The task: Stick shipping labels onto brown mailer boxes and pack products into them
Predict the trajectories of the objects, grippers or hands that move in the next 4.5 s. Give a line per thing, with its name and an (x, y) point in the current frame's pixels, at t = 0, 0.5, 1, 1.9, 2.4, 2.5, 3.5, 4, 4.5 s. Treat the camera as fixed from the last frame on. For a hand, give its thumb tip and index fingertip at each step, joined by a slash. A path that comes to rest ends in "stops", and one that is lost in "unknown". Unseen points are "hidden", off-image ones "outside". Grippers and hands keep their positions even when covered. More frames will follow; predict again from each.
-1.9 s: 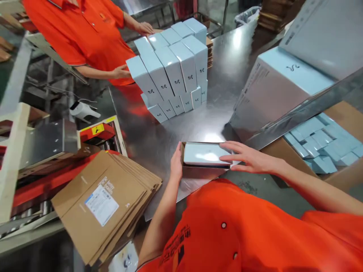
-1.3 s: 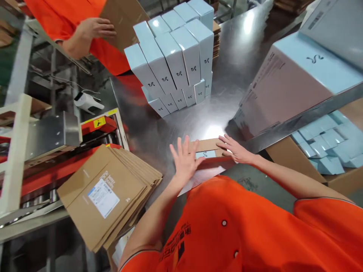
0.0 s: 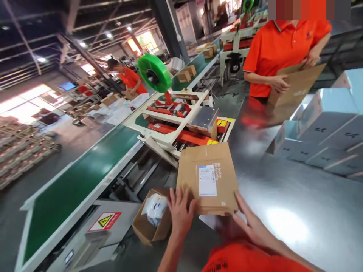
brown mailer box: (208, 179) (211, 178) (304, 237) (306, 260) (305, 229) (307, 238) (354, 269) (353, 267) (265, 163)
left hand: (192, 200)/(189, 190) (190, 195)/(185, 188) (274, 230)/(283, 231) (286, 241)/(276, 215) (289, 198)/(286, 185) (291, 201)/(288, 189) outside (343, 252)/(327, 208) (192, 188)/(182, 178)
right hand: (236, 214)/(236, 191) (237, 208)/(237, 189) (356, 210)/(361, 185) outside/(344, 231) outside unknown

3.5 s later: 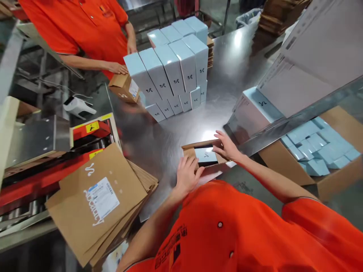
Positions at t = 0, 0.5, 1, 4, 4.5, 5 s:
brown mailer box: (204, 155) (204, 154) (150, 137) hidden hidden hidden
brown mailer box: (98, 200) (98, 200) (95, 199) (187, 173) (171, 195) (176, 180)
left hand: (201, 165)/(200, 159) (195, 154)/(183, 138) (87, 230)/(67, 238) (170, 172)/(170, 170) (145, 181)/(146, 174) (154, 162)/(155, 155)
right hand: (215, 151)/(213, 137) (215, 164)/(211, 148) (162, 144)/(156, 130) (197, 157)/(192, 146) unknown

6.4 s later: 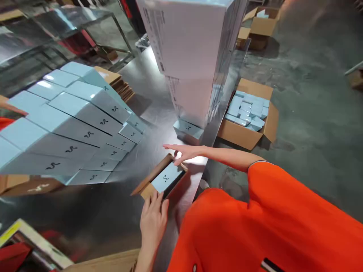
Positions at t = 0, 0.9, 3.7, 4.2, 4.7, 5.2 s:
brown mailer box: (166, 184) (108, 212) hidden hidden hidden hidden
brown mailer box: hidden hidden outside (142, 229) (154, 231) (155, 221)
light blue product box: (187, 49) (187, 49) (187, 49) (168, 135) (155, 194) (159, 187)
left hand: (163, 201)/(162, 192) outside (114, 254)/(115, 234) (112, 226)/(113, 211) (125, 211)/(125, 201) (128, 209)/(129, 206)
right hand: (170, 168)/(158, 149) (125, 209)/(113, 193) (153, 201)/(143, 203) unknown

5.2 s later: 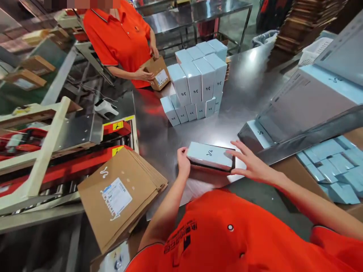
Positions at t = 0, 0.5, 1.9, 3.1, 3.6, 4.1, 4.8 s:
brown mailer box: (209, 170) (215, 161) (153, 135) hidden hidden hidden hidden
brown mailer box: (116, 196) (116, 196) (114, 199) (122, 193) (191, 163) (200, 165) (183, 165)
left hand: (187, 150)/(187, 150) (208, 164)/(202, 149) (136, 197)/(133, 188) (109, 222)/(100, 215) (167, 173)/(166, 167) (183, 161)/(178, 156) (162, 163)/(164, 156)
right hand: (234, 167)/(230, 148) (228, 159)/(222, 153) (163, 140)/(158, 128) (150, 188)/(153, 169) (199, 152)/(199, 129) (216, 164)/(209, 158) unknown

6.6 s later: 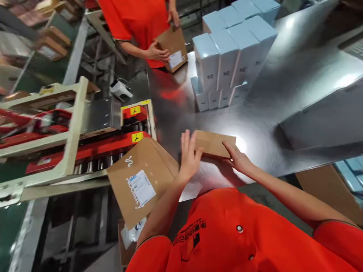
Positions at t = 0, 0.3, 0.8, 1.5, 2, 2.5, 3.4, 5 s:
brown mailer box: (214, 145) (145, 120) hidden hidden hidden hidden hidden hidden
brown mailer box: (140, 184) (140, 184) (170, 171) (217, 158) (225, 166) (211, 159) (233, 162) (120, 124)
light blue product box: outside outside outside outside outside outside (271, 146) hidden
left hand: (198, 149)/(194, 135) (119, 209)/(112, 206) (151, 193)/(147, 181) (194, 151)/(192, 148) (215, 157)/(208, 152) (192, 150)/(194, 143) (220, 139)/(220, 134) unknown
right hand: (222, 160)/(221, 142) (155, 125)/(151, 111) (188, 169)/(188, 154) (243, 165)/(247, 133) (264, 153)/(246, 155) unknown

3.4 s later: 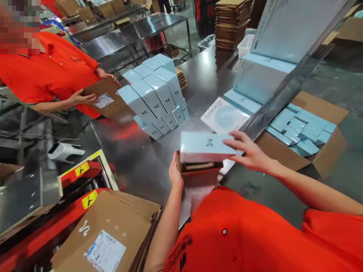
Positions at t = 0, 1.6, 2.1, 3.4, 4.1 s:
brown mailer box: (200, 171) (58, 194) hidden hidden hidden
brown mailer box: (102, 242) hidden (156, 196) (169, 185) (192, 182)
light blue product box: (224, 119) (224, 119) (224, 119) (224, 119) (194, 160)
right hand: (233, 154)/(227, 139) (110, 195)/(111, 180) (144, 166)/(145, 154) (183, 187)/(179, 184) (208, 168)/(197, 153)

